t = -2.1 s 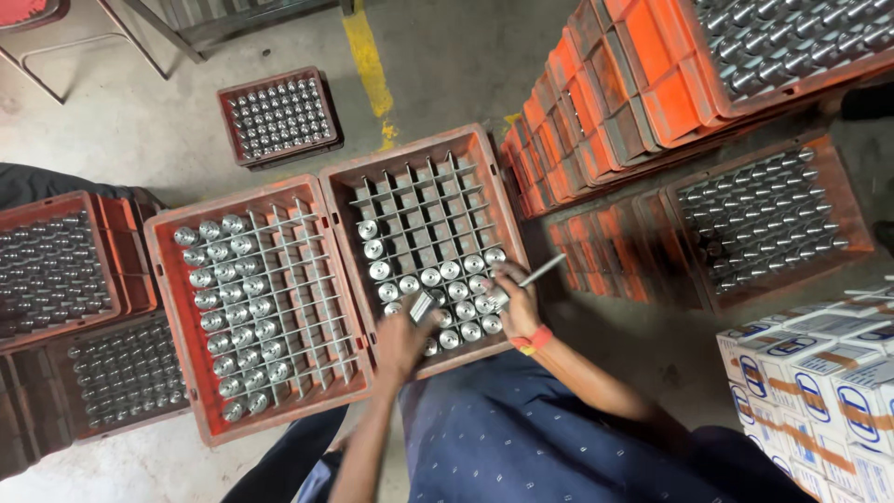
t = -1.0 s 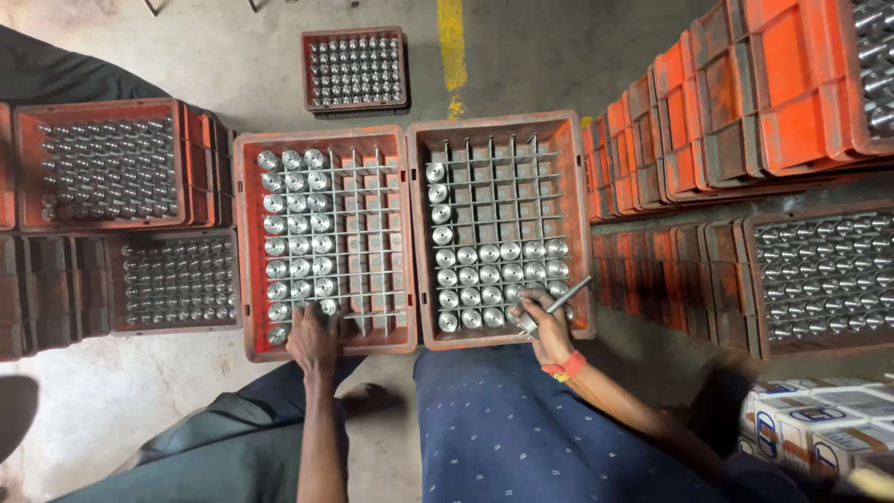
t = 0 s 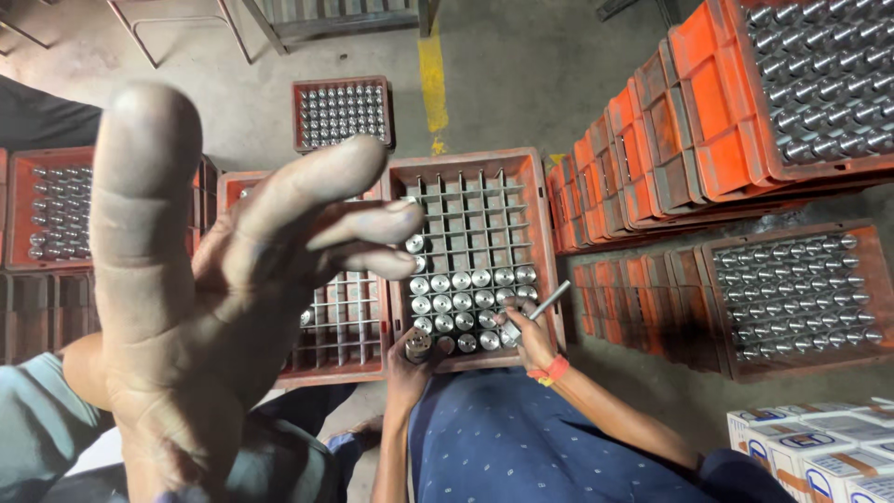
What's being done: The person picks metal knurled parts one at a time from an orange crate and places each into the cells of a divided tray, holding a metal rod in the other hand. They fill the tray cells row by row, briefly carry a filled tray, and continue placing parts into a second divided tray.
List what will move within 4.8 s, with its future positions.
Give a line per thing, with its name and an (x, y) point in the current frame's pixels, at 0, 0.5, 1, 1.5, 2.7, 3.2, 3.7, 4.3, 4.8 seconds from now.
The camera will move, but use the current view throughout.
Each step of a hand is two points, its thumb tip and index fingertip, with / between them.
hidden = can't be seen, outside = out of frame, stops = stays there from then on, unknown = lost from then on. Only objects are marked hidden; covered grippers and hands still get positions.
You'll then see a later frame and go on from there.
metal rod gauge with round head: (534, 313) (541, 305) (537, 305) (777, 409) (590, 258) (571, 241) (513, 322) (516, 328) (579, 316)
cylindrical steel part: (416, 345) (436, 344) (446, 343) (417, 342) (426, 338) (412, 340) (462, 351) (474, 353) (432, 274)
left hand: (446, 345)/(434, 348) (459, 350)/(446, 342) (468, 349)/(452, 336) (444, 345)/(432, 326) (451, 340)/(439, 321) (441, 338)/(431, 320) (483, 357)/(468, 337) (487, 365)/(477, 333) (444, 289)/(422, 272)
right hand: (507, 306)/(505, 299) (511, 294)/(510, 287) (508, 291)/(507, 282) (866, 392)/(845, 358) (566, 238)/(539, 218) (564, 213)/(531, 213) (483, 314)/(481, 304) (483, 319)/(481, 313) (551, 298)/(549, 290)

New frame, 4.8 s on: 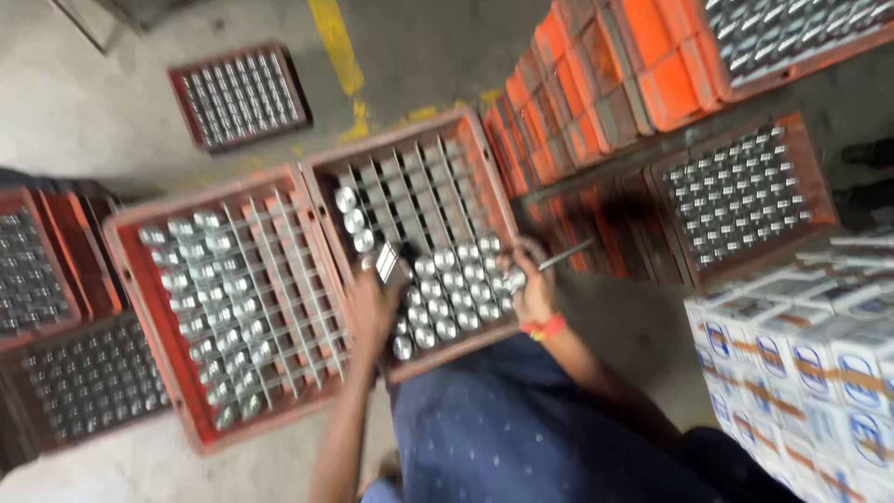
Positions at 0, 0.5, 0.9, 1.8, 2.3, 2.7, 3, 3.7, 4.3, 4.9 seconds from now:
metal rod gauge with round head: (545, 264) (522, 305) (509, 289) (495, 306) (509, 286) (519, 271) (542, 259) (509, 293) (497, 300) (509, 304)
cylindrical steel part: (387, 263) (335, 177) stops
cylindrical steel part: (260, 352) (260, 352) (255, 400) (256, 390) (488, 327) (486, 330) (392, 262) stops
cylindrical steel part: (253, 330) (253, 330) (253, 330) (253, 330) (253, 330) (253, 330) (253, 330) (253, 330) (326, 342) (480, 339)
left hand: (404, 272)/(375, 258) (359, 261)/(354, 241) (278, 388)/(248, 387) (301, 359)/(275, 358) (499, 331)/(474, 314) (500, 334)/(468, 318) (389, 278)/(374, 253) (281, 327)/(248, 318) (356, 333)/(353, 331) (495, 351)/(482, 339)
right hand: (513, 252)/(510, 245) (492, 300)/(488, 292) (499, 272)/(483, 287) (473, 310)/(465, 312) (478, 292)/(473, 286) (493, 275)/(488, 266) (514, 252)/(510, 247) (481, 287)/(477, 280) (471, 306)/(466, 298) (473, 309)/(465, 307)

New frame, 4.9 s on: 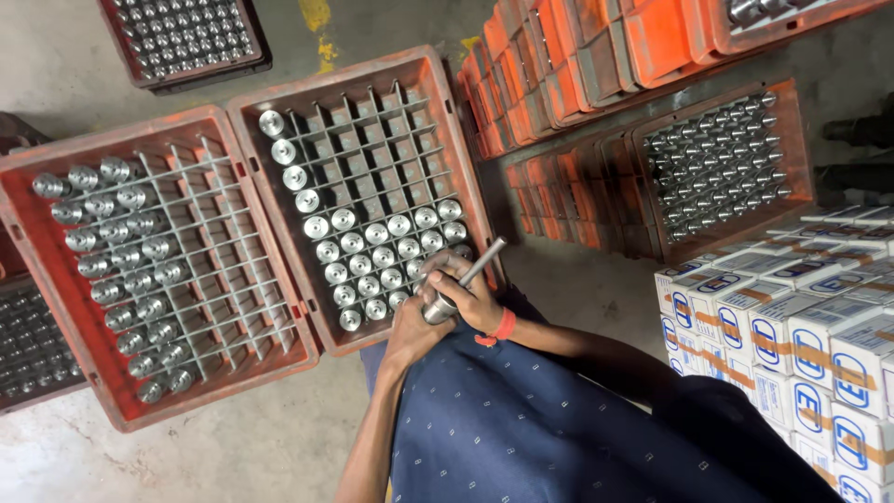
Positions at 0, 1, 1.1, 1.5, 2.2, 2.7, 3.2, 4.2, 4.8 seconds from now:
metal rod gauge with round head: (469, 274) (513, 270) (505, 271) (471, 278) (461, 267) (496, 270) (560, 217) (470, 276) (438, 285)
cylindrical steel part: (437, 310) (366, 208) stops
cylindrical steel part: (156, 247) (156, 247) (156, 247) (148, 289) (419, 313) (464, 304) (386, 220) (389, 199) (389, 199)
cylindrical steel part: (145, 222) (145, 222) (145, 222) (145, 222) (145, 222) (145, 222) (145, 222) (145, 222) (275, 289)
left hand: (455, 321)/(442, 307) (221, 270)/(187, 260) (201, 274)/(157, 260) (180, 293)/(137, 284) (433, 308)/(417, 297) (474, 307)/(457, 294) (391, 231)/(362, 208) (196, 230)/(148, 216) (314, 278)/(307, 280)
right hand: (431, 278)/(422, 275) (489, 259)/(484, 250) (482, 263)/(478, 255) (443, 273)/(436, 263) (426, 265)/(423, 260) (456, 272)/(451, 271) (532, 207)/(527, 197) (453, 261)/(434, 281) (416, 273)/(401, 294)

